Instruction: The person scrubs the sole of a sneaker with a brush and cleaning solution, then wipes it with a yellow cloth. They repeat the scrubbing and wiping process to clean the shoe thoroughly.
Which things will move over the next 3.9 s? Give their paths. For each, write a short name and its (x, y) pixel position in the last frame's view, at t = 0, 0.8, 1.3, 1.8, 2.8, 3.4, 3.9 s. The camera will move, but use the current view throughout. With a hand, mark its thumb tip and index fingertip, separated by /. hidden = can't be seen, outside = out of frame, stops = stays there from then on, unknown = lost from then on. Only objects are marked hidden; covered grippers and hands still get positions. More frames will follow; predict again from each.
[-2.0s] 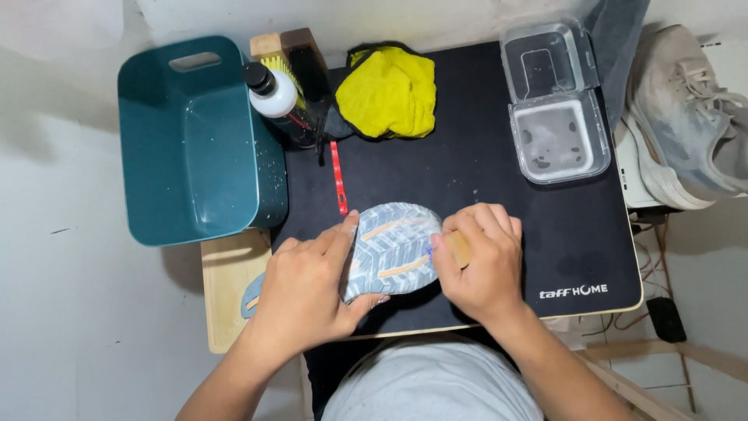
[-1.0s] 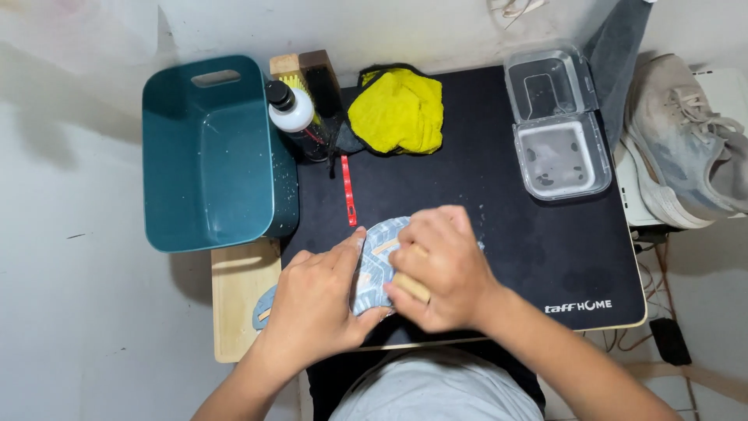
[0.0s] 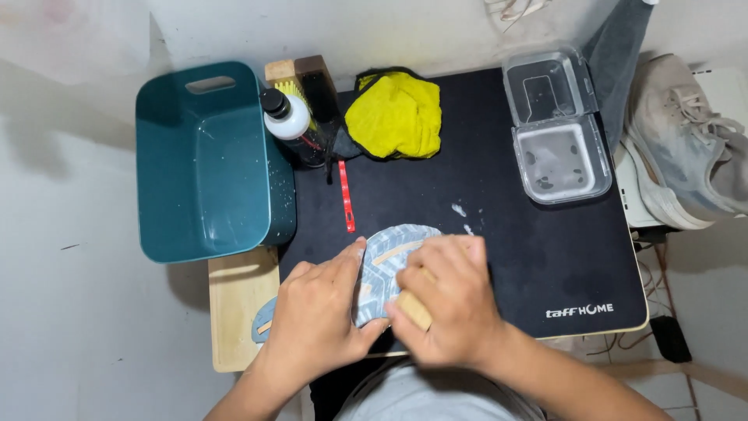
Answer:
sneaker with blue and orange sole: (358, 287) (361, 291) (359, 292) (357, 293) (340, 317) (331, 317) (338, 306)
wooden brush with blue bristles: (423, 297) (411, 291) (400, 284) (561, 251) (596, 266) stops
yellow and gray cloth: (393, 116) (393, 116) (393, 116) (393, 116) (393, 116) (393, 112) (599, 236)
left hand: (388, 318)/(360, 244) (378, 313)/(362, 252) (359, 313)/(359, 257) (393, 323)/(353, 248) (344, 350)/(318, 286) (339, 350)/(311, 282) (342, 339)/(312, 272)
right hand: (385, 304)/(404, 288) (374, 296)/(395, 283) (357, 298)/(379, 277) (588, 265)/(567, 226) (441, 237)/(444, 225) (443, 80)/(440, 95) (673, 238)/(688, 180)

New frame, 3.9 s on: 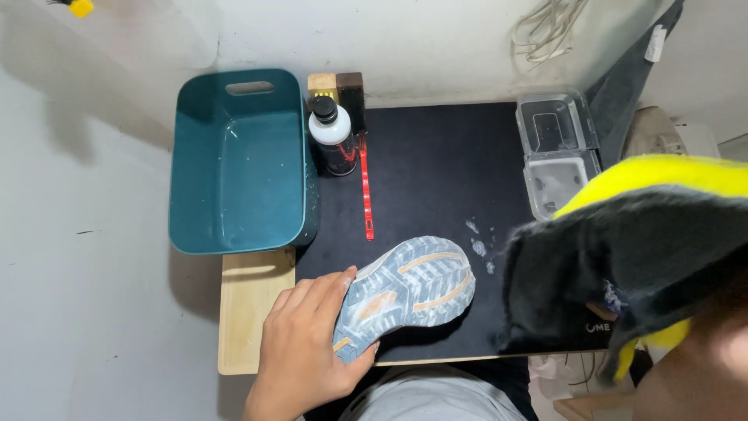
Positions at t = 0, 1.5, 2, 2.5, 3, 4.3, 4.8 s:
sneaker with blue and orange sole: (374, 308) (367, 299) (363, 298) (367, 298) (357, 305) (350, 294) (368, 298)
yellow and gray cloth: (625, 251) (397, 296) (419, 310) (470, 271) (415, 285) (412, 305) (574, 260)
left hand: (375, 341)/(353, 272) (358, 335)/(355, 287) (356, 347)/(329, 249) (371, 338)/(330, 248) (369, 345)/(331, 249) (364, 346)/(325, 248) (385, 346)/(328, 245)
right hand: (704, 248)/(714, 203) (352, 340)/(338, 310) (428, 344)/(412, 335) (477, 308)/(469, 293) (381, 317)/(368, 295) (416, 355)/(394, 329) (598, 264)/(573, 239)

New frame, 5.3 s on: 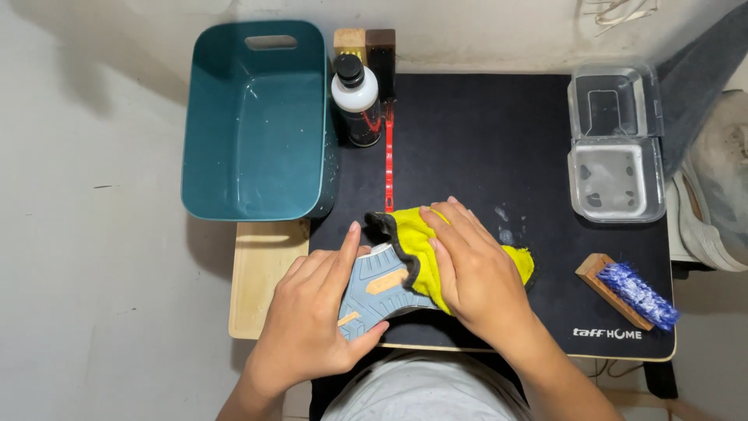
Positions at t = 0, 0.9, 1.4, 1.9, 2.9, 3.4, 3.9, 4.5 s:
sneaker with blue and orange sole: (383, 284) (387, 289) (389, 290) (399, 290) (411, 293) stops
yellow and gray cloth: (444, 255) (479, 245) (494, 262) (518, 256) (515, 341) (532, 374) (509, 384) (448, 313)
left hand: (387, 322)/(356, 226) (387, 325)/(353, 231) (391, 325)/(352, 232) (396, 324)/(363, 236) (509, 394)/(471, 383) outside/(524, 389) outside/(511, 371) (429, 320)/(420, 251)
right hand: (439, 241)/(424, 215) (497, 223)/(484, 202) (485, 267)/(489, 268) (533, 255)/(519, 238) (530, 420)/(491, 370) (562, 373)/(548, 380) (539, 387)/(524, 338) (480, 355)/(468, 315)

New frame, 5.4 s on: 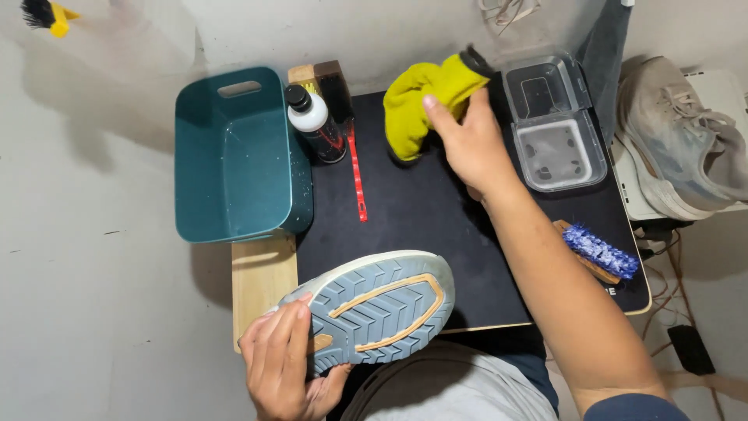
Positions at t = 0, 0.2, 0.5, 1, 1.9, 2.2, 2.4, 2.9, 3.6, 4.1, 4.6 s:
sneaker with blue and orange sole: (351, 318) (349, 312) (377, 292) (399, 283) (381, 277) (392, 270) (398, 266) (401, 261) (400, 261) (403, 255) (401, 268)
wooden brush with blue bristles: (596, 251) (596, 251) (596, 251) (596, 251) (596, 251) (602, 249) (634, 240) (576, 128) (564, 127) (576, 121) (585, 121)
left hand: (349, 356)/(307, 310) (350, 354)/(311, 310) (376, 327)/(344, 315) (402, 322)/(379, 287) (372, 317)/(366, 230) (383, 305)/(385, 225) (394, 297)/(393, 222) (403, 293)/(398, 216) (404, 293)/(395, 214) (410, 285)/(402, 214) (411, 273)/(413, 218)
right hand: (433, 101)/(443, 81) (444, 142)/(446, 120) (449, 309)/(448, 240) (461, 297)/(463, 247) (580, 280)/(629, 243) (603, 269)/(637, 248) (643, 249)/(674, 214) (570, 133)/(581, 100) (557, 132)/(576, 95) (576, 135)/(598, 102) (586, 133)/(607, 103)

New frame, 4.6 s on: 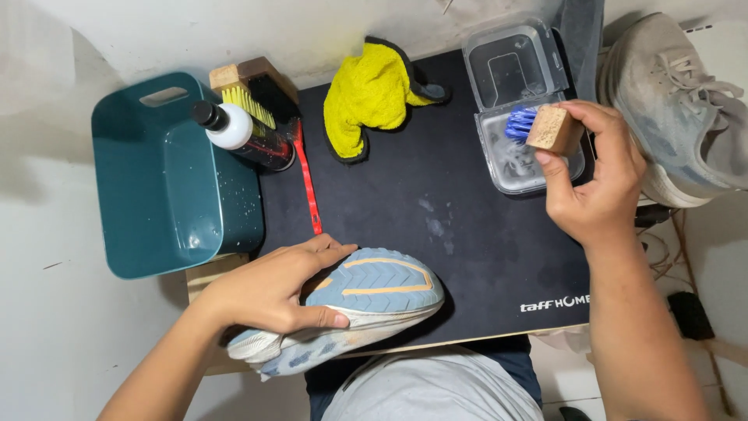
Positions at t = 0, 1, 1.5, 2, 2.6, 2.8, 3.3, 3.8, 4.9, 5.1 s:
sneaker with blue and orange sole: (341, 311) (349, 301) (357, 310) (338, 341) (337, 333) (338, 334) (328, 324) (330, 325) (346, 370) (336, 380)
wooden brush with blue bristles: (547, 129) (562, 128) (571, 126) (592, 137) (480, 376) (466, 302) (432, 390) (446, 372) outside (461, 410)
left hand: (346, 323)/(359, 247) (385, 327)/(372, 241) (366, 370)/(354, 248) (360, 388)/(312, 254) (388, 371)/(348, 254) (382, 372)/(353, 258) (381, 364)/(358, 251) (376, 363)/(359, 249) outside/(360, 278) outside/(357, 290)
right hand: (547, 145)/(570, 110) (564, 148)/(590, 105) (572, 148)/(605, 104) (665, 121)/(601, 97) outside/(463, 368) (448, 366)/(444, 310) (414, 417)/(421, 369) (428, 395)/(437, 378) outside outside/(439, 399)

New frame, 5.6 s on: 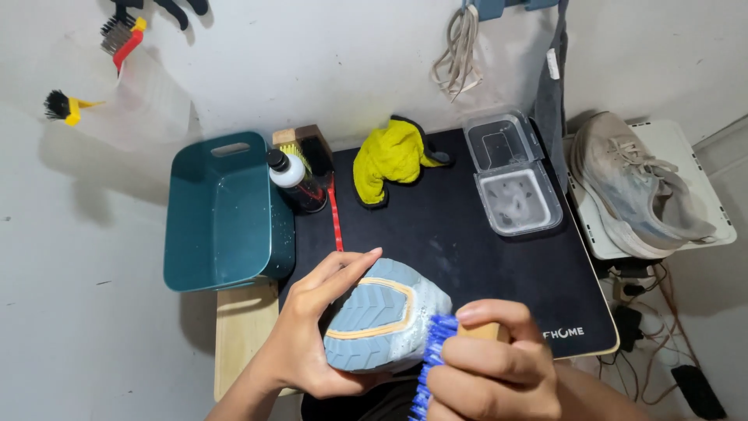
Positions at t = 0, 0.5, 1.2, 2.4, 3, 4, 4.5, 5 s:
sneaker with blue and orange sole: (374, 319) (368, 308) (383, 318) (386, 310) (419, 340) (413, 328) (364, 323) (360, 305)
wooden brush with blue bristles: (458, 365) (457, 280) (475, 283) (466, 331) (498, 280) (549, 329) (502, 275) (466, 263)
left hand: (386, 369)/(381, 247) (381, 361)/(378, 241) (391, 370)/(394, 250) (391, 360)/(398, 245) (420, 404)/(422, 268) (435, 379)/(399, 294) (399, 350)/(399, 290) (404, 314)/(392, 272)
right hand: (461, 396)/(451, 380) (457, 334)/(445, 292) (467, 332)/(456, 295) (459, 352)/(455, 354) (474, 301)/(471, 287) (501, 347)/(523, 319) (525, 276)/(505, 240) (467, 286)/(477, 255)

